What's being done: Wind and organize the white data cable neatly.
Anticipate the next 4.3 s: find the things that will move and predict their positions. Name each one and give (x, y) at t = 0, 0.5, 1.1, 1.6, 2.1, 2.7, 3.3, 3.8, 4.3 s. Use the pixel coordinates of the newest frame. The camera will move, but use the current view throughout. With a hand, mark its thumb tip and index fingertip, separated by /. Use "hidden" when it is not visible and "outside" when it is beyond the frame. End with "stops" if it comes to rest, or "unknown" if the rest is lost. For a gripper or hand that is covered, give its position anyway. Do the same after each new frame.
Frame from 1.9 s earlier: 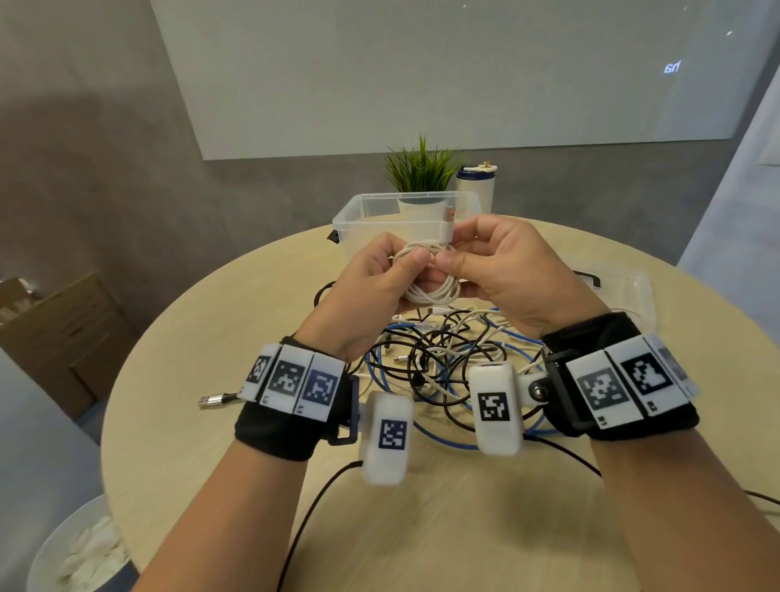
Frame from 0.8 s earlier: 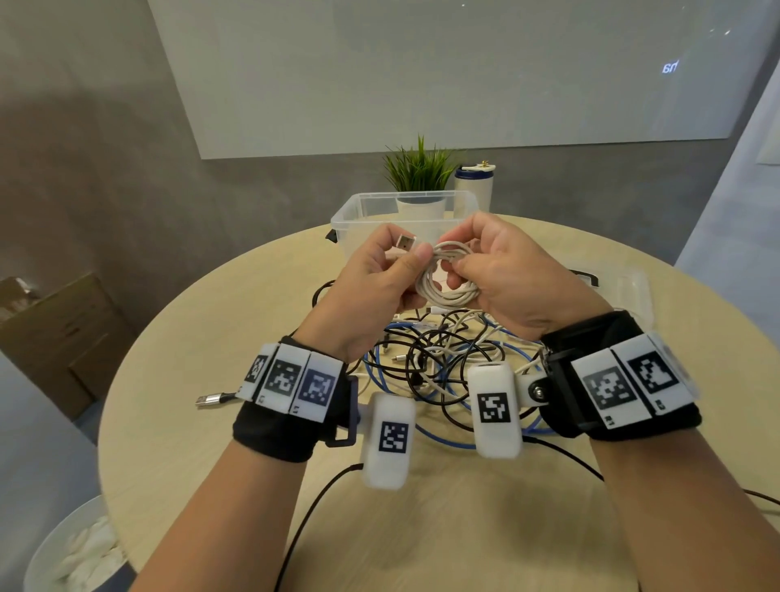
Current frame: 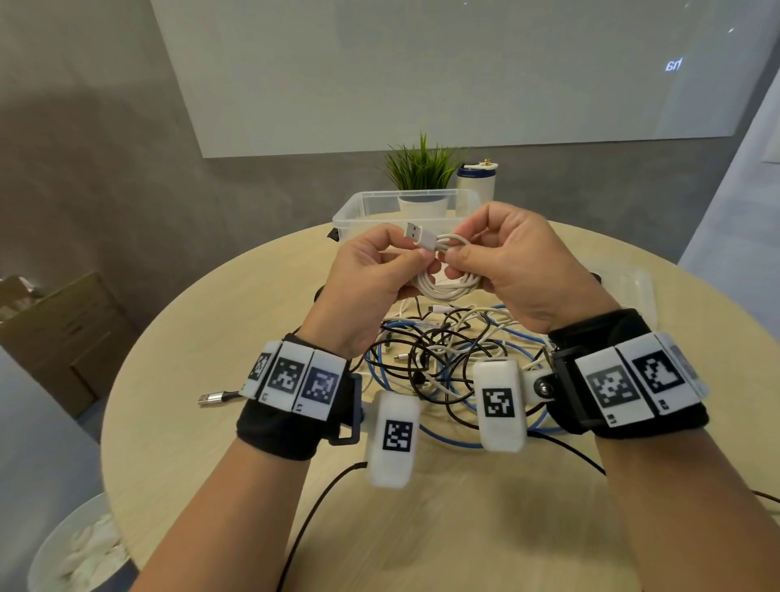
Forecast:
coiled white USB cable: (447, 269) (435, 265) (430, 272) (432, 276) (431, 281) (447, 270) (445, 273) (459, 278) (457, 286)
left hand: (428, 254)/(427, 246) (423, 246)/(436, 239) (422, 235)/(443, 245) (416, 244)/(430, 248) (410, 242)/(418, 253) (437, 259)/(435, 260) (412, 253)/(422, 258) (428, 272)/(422, 270) (425, 276)/(436, 281)
right hand: (444, 255)/(450, 239) (456, 255)/(443, 241) (447, 257)/(435, 248) (450, 259)/(442, 248) (434, 270)/(433, 251) (452, 262)/(450, 250) (451, 265)/(441, 240) (446, 264)/(440, 242) (444, 278)/(425, 259)

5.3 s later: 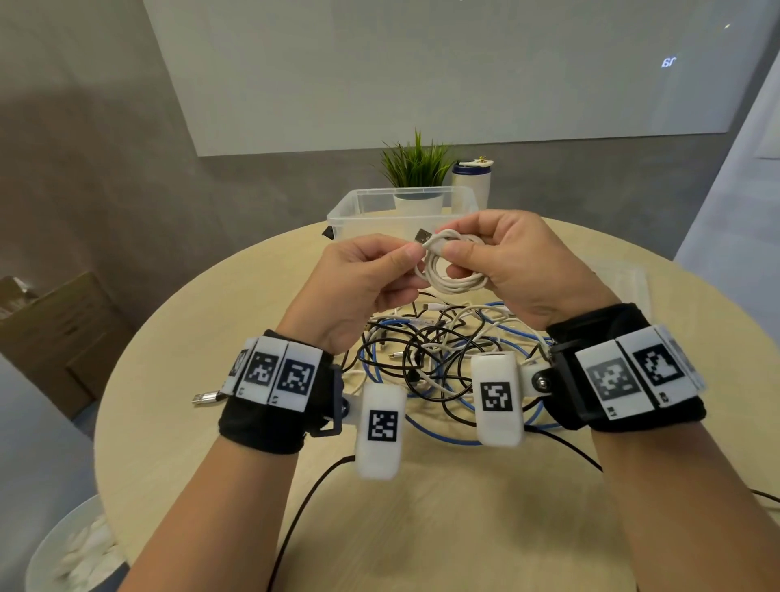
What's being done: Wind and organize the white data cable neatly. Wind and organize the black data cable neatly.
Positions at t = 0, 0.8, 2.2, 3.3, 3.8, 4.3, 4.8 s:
coiled white USB cable: (455, 262) (441, 267) (423, 293) (441, 282) (463, 305) (500, 281) (454, 253)
tangle of blue, white and black cables: (429, 361) (429, 361) (429, 361) (429, 361) (429, 361) (429, 361) (465, 357)
left hand: (423, 251)/(426, 255) (415, 243)/(412, 242) (411, 254)/(404, 235) (419, 252)/(438, 279) (454, 281)/(455, 314) (446, 407)/(469, 419) (444, 450)/(460, 401)
right hand: (435, 249)/(433, 235) (444, 249)/(423, 237) (423, 285)/(412, 257) (439, 268)/(431, 255) (461, 288)/(448, 287) (499, 268)/(486, 259) (457, 245)/(446, 237)

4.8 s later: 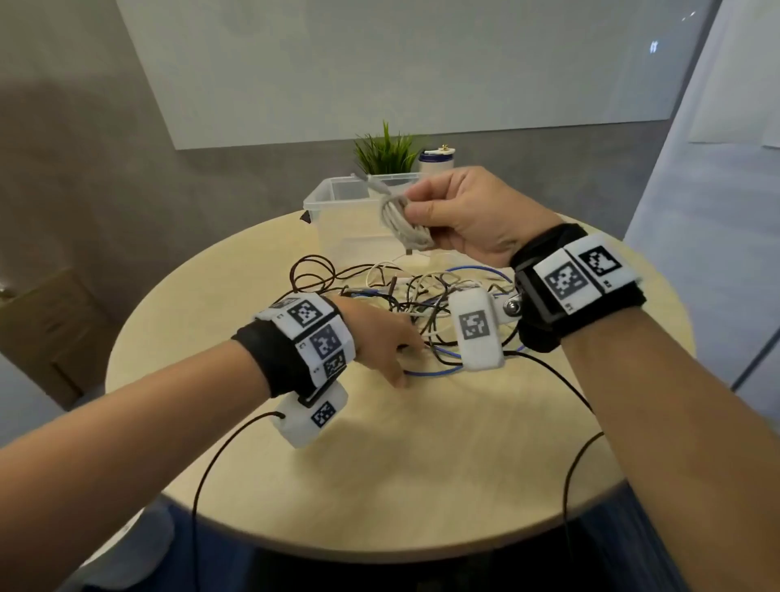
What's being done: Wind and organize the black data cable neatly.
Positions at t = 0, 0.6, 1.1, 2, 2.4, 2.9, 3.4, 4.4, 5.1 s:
coiled white USB cable: (403, 222) (448, 375) (450, 391) stops
black data cable: (420, 300) (420, 300) (420, 300) (425, 197) (423, 149) (400, 202) (394, 192) (475, 172) (464, 205)
tangle of blue, white and black cables: (424, 315) (404, 314) (402, 296) stops
left hand: (405, 386)/(421, 351) (392, 341)/(405, 288) (404, 264)/(395, 251) (391, 241)/(400, 244) (387, 198)/(388, 198) (374, 153)/(389, 168) (326, 164)/(342, 179) (324, 247)/(359, 217) (404, 218)/(423, 203)
right hand: (406, 216)/(396, 210) (438, 355)/(433, 358) (445, 358)/(432, 356) (443, 187)/(440, 202) (468, 153)/(463, 163) (393, 234)/(390, 215) (456, 183)/(441, 180) (538, 144)/(529, 138) (480, 175)/(477, 189)

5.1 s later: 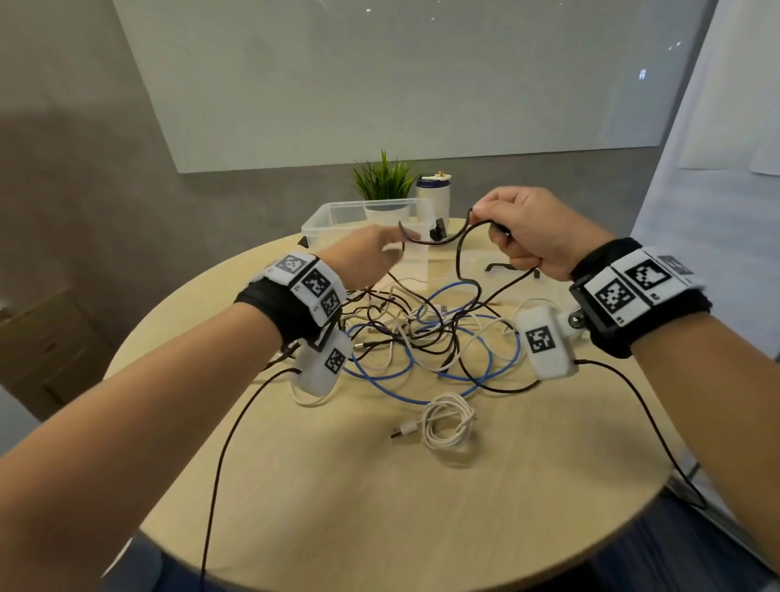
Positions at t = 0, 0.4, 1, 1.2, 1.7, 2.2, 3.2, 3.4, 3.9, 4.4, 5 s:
black data cable: (459, 238) (345, 216) (407, 201) (446, 202) (398, 229) (403, 205) (398, 219) (412, 215) (379, 164) (395, 210) (406, 223)
left hand: (400, 247)/(419, 232) (348, 153)/(336, 142) (395, 248)/(399, 237) (378, 312)/(381, 312) (376, 226)/(379, 252) (387, 263)/(388, 276) (400, 239)/(396, 247) (402, 290)/(391, 298) (376, 199)/(374, 213) (391, 152)/(391, 163) (404, 236)/(398, 235)
right hand: (475, 207)/(472, 221) (499, 222)/(483, 226) (445, 187)/(435, 208) (514, 152)/(500, 164) (462, 218)/(461, 193) (446, 164)/(439, 190) (414, 198)/(412, 222) (456, 142)/(445, 165) (460, 185)/(454, 179) (389, 248)/(385, 252) (395, 241)/(395, 248)

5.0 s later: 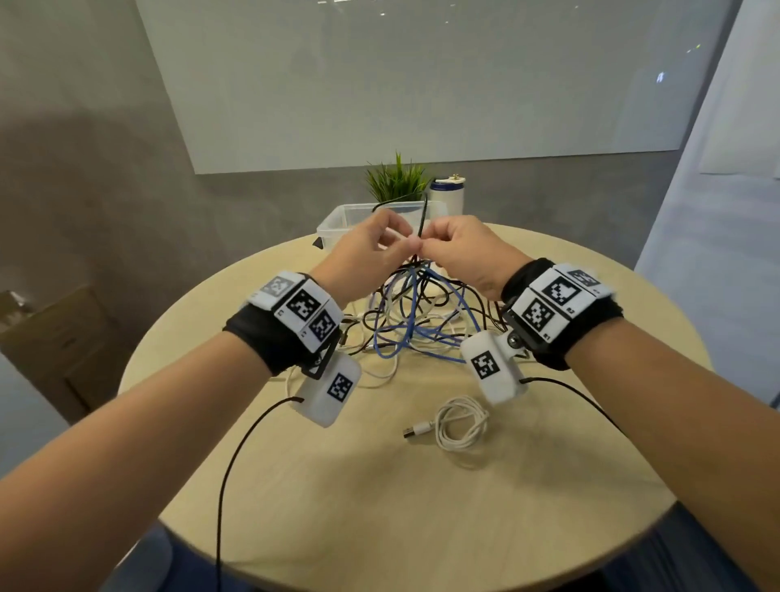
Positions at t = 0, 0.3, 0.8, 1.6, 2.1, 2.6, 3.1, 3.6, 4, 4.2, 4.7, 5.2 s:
black data cable: (422, 226) (414, 225) (428, 218) (432, 206) (433, 210) (448, 223) (421, 257) (430, 233) (460, 210) (453, 196) (431, 199) (439, 137)
left hand: (419, 238)/(414, 237) (415, 284)/(409, 277) (426, 257)/(429, 255) (417, 314)/(395, 319) (415, 238)/(410, 244) (410, 249)/(408, 252) (415, 277)/(425, 263) (406, 267)/(403, 248) (401, 276)/(405, 279) (395, 274)/(377, 290) (418, 241)/(403, 255) (397, 114)/(392, 129)
right hand: (410, 243)/(411, 250) (428, 224)/(424, 228) (420, 238)/(421, 238) (483, 152)/(477, 154) (473, 162)/(468, 164) (489, 190)/(487, 165) (415, 262)/(417, 269) (443, 222)/(442, 232) (499, 184)/(494, 191) (500, 169)/(495, 174) (485, 180)/(482, 184) (417, 209)/(403, 202)

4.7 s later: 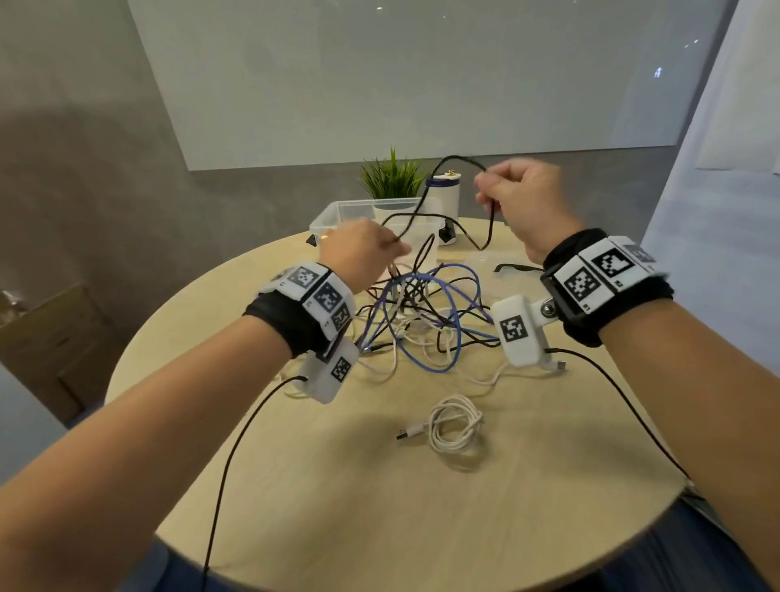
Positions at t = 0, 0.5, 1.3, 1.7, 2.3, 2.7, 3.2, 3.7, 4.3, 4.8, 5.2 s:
black data cable: (424, 195) (431, 131) (405, 200) (411, 211) (413, 205) (437, 202) (418, 215) (443, 178) (411, 218) (436, 192) (437, 232)
left hand: (411, 239)/(396, 253) (388, 108)/(383, 123) (397, 228)/(407, 230) (396, 244)/(397, 252) (385, 173)/(386, 173) (418, 274)/(419, 284) (399, 195)/(400, 204) (396, 241)/(404, 251) (384, 188)/(390, 196) (403, 239)/(414, 241) (409, 238)/(411, 248)
right hand: (479, 175)/(476, 180) (409, 206)/(395, 199) (430, 179)/(437, 210) (455, 131)/(441, 148) (419, 202)/(407, 237) (451, 135)/(435, 152) (425, 203)/(418, 225) (455, 129)/(439, 158) (417, 208)/(410, 238) (444, 143)/(433, 170) (439, 169)/(430, 196)

